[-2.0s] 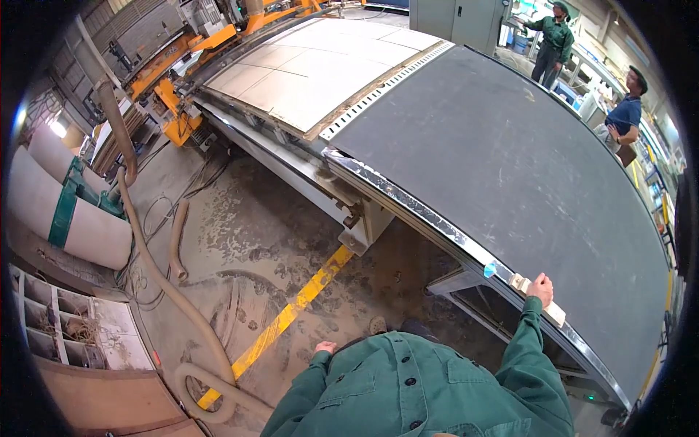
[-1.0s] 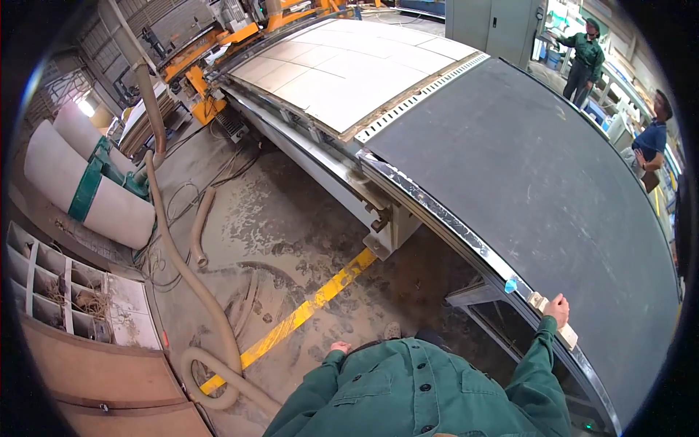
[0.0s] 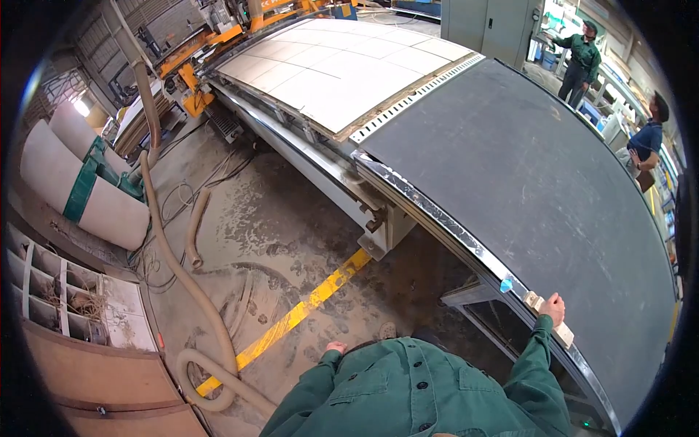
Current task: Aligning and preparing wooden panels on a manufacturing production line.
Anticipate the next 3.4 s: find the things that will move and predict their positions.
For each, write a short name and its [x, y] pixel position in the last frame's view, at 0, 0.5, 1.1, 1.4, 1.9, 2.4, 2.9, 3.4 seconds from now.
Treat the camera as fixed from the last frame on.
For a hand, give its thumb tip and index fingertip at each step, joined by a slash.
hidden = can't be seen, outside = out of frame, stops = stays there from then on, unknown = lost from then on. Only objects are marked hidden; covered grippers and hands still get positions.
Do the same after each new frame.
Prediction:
left hand: [348, 345]/[344, 347] [347, 344]/[343, 346] [345, 345]/[342, 347] [345, 345]/[342, 347] [345, 344]/[342, 347] [344, 343]/[341, 345] [342, 346]/[339, 348] [328, 333]/[325, 338]
right hand: [557, 293]/[554, 299] [556, 294]/[553, 301] [558, 294]/[563, 290] [560, 294]/[565, 289] [558, 294]/[562, 291] [558, 295]/[562, 293] [556, 299]/[560, 297] [550, 308]/[554, 306]

